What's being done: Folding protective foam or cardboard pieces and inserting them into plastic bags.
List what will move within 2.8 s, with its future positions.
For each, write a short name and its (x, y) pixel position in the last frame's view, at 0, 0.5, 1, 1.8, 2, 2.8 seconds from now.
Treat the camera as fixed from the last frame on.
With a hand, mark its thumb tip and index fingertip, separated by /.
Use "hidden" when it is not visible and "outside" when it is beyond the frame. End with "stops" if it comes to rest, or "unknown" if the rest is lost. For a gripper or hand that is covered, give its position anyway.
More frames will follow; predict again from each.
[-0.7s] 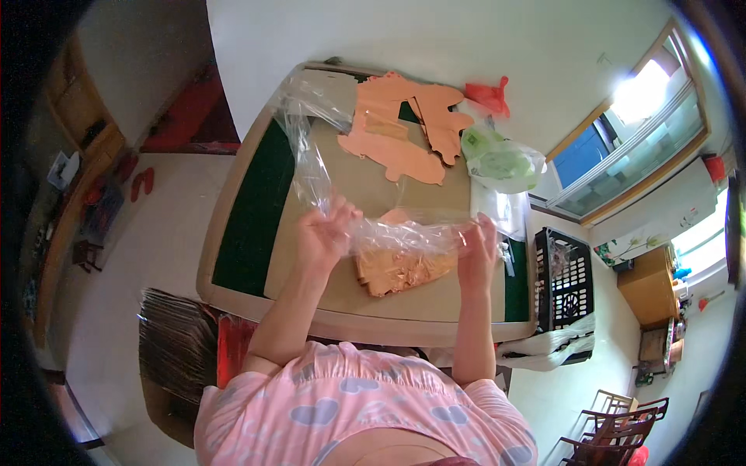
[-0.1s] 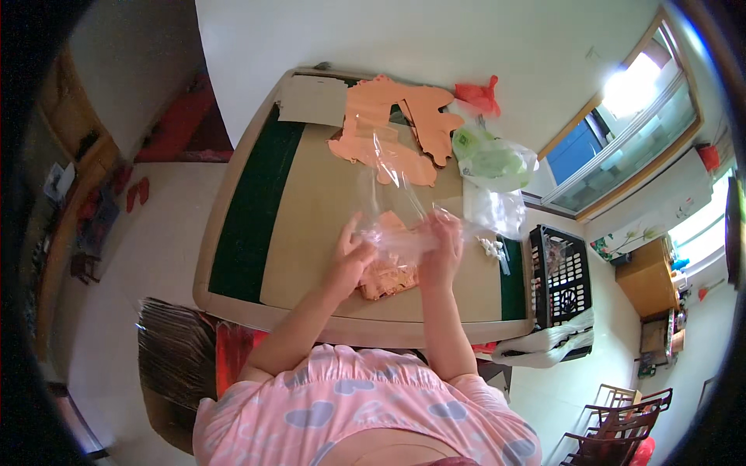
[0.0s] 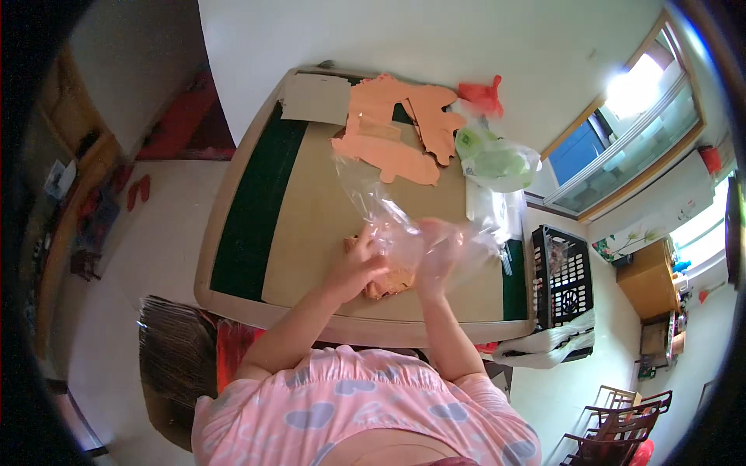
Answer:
clear plastic film: (414, 236) (409, 258) (399, 252) (396, 263) (405, 260) (163, 219)
left hand: (393, 251)/(378, 222) (392, 251)/(388, 257) (401, 284)/(396, 253) (390, 261)/(386, 242) (356, 245)/(363, 226) (153, 225)/(148, 221)
right hand: (429, 239)/(421, 233) (433, 245)/(423, 234) (409, 249)/(402, 239) (386, 256)/(401, 244) (404, 244)/(411, 242) (393, 239)/(391, 246)

